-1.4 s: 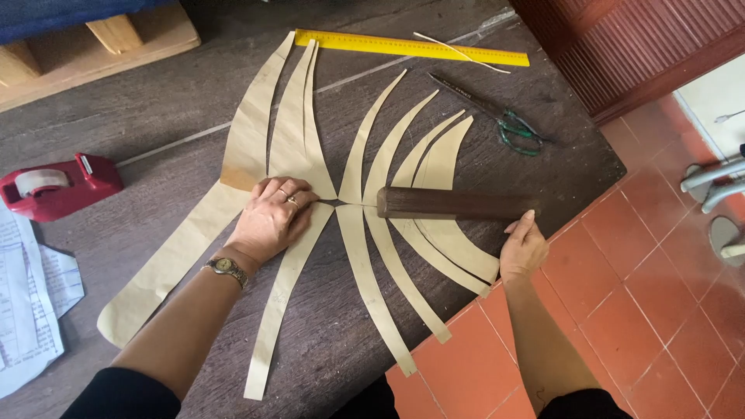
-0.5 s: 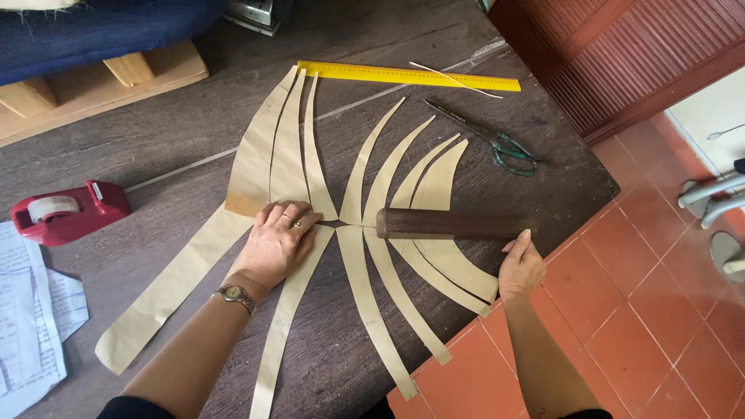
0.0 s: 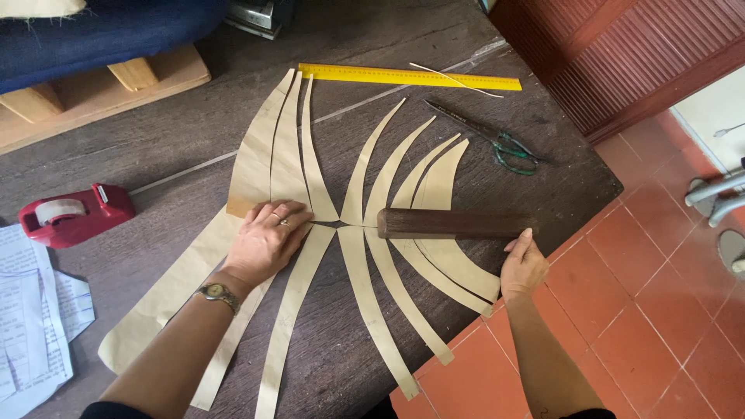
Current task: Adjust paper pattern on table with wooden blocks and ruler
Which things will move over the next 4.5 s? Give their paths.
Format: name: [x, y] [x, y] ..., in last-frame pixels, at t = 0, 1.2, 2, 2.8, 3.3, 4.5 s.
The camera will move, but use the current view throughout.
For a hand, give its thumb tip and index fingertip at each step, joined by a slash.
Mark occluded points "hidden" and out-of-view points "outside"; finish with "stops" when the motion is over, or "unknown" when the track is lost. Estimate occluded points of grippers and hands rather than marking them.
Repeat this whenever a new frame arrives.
left hand: [303, 230]/[310, 218] [309, 235]/[314, 221] [328, 236]/[328, 224] [316, 234]/[314, 223] stops

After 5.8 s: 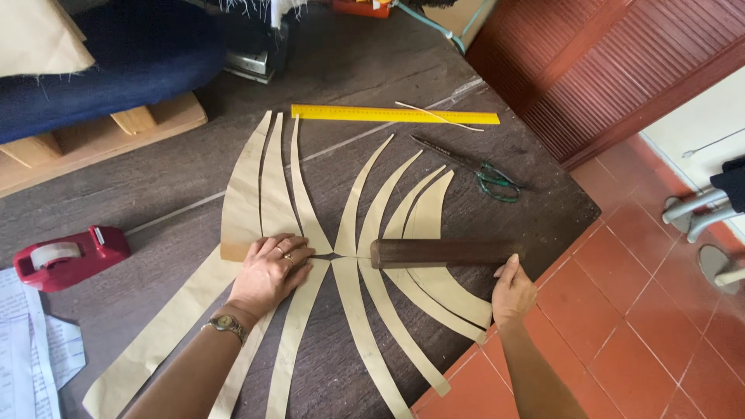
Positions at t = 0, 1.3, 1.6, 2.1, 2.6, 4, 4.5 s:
slashed tan paper pattern: [335, 256] [336, 259] [336, 259] [329, 263] [306, 273] [306, 273] [302, 284]
left hand: [310, 265]/[310, 255] [308, 277]/[309, 260] [308, 274]/[309, 259] [304, 274]/[306, 262] outside/[206, 396] [242, 408]/[225, 387] [330, 341]/[289, 314]
right hand: [516, 258]/[496, 279] [520, 260]/[499, 279] [520, 261]/[500, 281] [441, 270]/[451, 243] [407, 282]/[405, 251] [335, 277]/[320, 265] [293, 291]/[279, 280]

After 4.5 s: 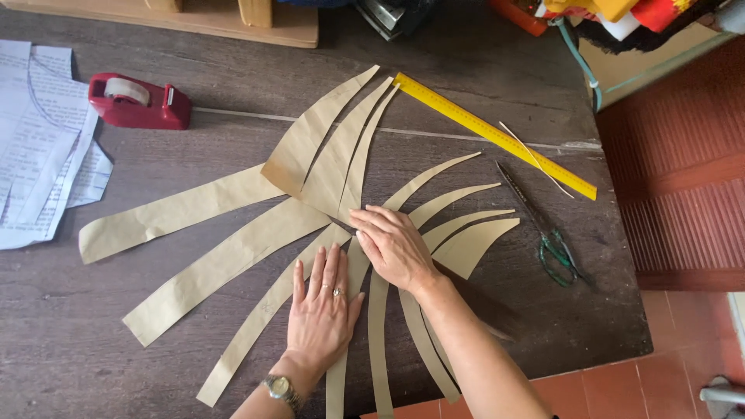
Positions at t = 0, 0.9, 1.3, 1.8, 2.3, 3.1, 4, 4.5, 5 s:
slashed tan paper pattern: [355, 235] [354, 238] [361, 235] [370, 228] [370, 228] [371, 229] [370, 227] [371, 232] [360, 236]
yellow ruler: [494, 135] [494, 135] [494, 135] [501, 130] [520, 117] stops
left hand: [364, 296]/[344, 252] [364, 287]/[347, 245] [364, 288]/[347, 244] [365, 286]/[353, 247] [372, 280]/[360, 242] [373, 279]/[360, 241] [373, 278]/[360, 241] [289, 242]/[279, 208] [282, 235]/[250, 200]
right hand: [358, 234]/[349, 218] [356, 238]/[349, 223] [373, 221]/[361, 216] [488, 132]/[476, 131] [387, 180]/[377, 176] [373, 212]/[365, 206] [370, 212]/[361, 208] [370, 210]/[359, 199] [307, 197]/[304, 170]

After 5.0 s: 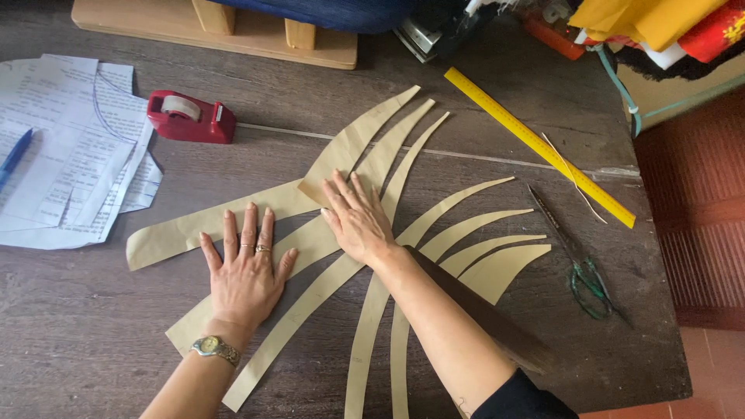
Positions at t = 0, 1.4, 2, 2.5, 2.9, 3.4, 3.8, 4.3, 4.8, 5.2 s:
slashed tan paper pattern: [376, 253] [395, 243] stops
left hand: [299, 248]/[269, 210] [322, 209]/[327, 187] [321, 209]/[321, 190] [318, 211]/[317, 183] [316, 214]/[332, 187] [317, 220]/[331, 190] [317, 220]/[329, 194] [308, 216]/[317, 192] [308, 215]/[330, 195] [309, 214]/[325, 196]
right hand: [325, 210]/[325, 183] [398, 243]/[391, 234] [415, 228]/[399, 218] [415, 229]/[399, 218] [414, 230]/[399, 219] [413, 233]/[398, 223] stops

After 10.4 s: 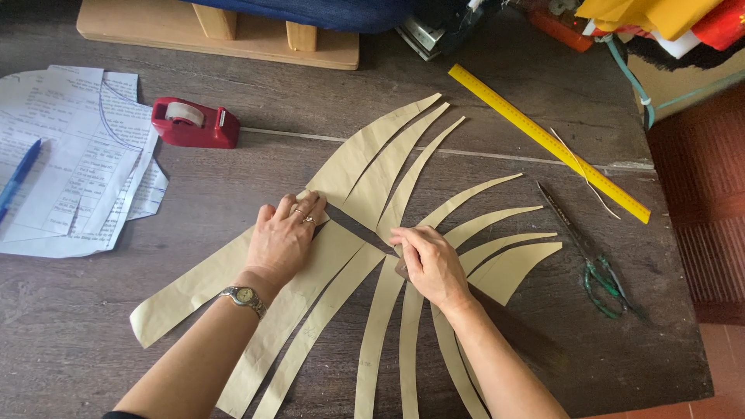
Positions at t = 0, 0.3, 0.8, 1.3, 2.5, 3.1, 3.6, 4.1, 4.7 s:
slashed tan paper pattern: [390, 253] [391, 253] [393, 253] [391, 254] [394, 248] [392, 254] [394, 255] [398, 252] [409, 247]
left hand: [309, 224]/[321, 203] [304, 229]/[320, 205] [304, 231]/[319, 202] [305, 232]/[320, 202] [303, 230]/[321, 201] [324, 235]/[320, 200] [324, 234]/[320, 201] [328, 231]/[326, 200] [335, 217]/[342, 198]
right hand: [405, 240]/[390, 234] [404, 240]/[392, 235] [395, 200]/[376, 192] [395, 201]/[382, 199] [379, 261]/[366, 254] [350, 310]/[349, 311] [352, 310]/[343, 306] [355, 302]/[354, 303] [351, 230]/[346, 213]

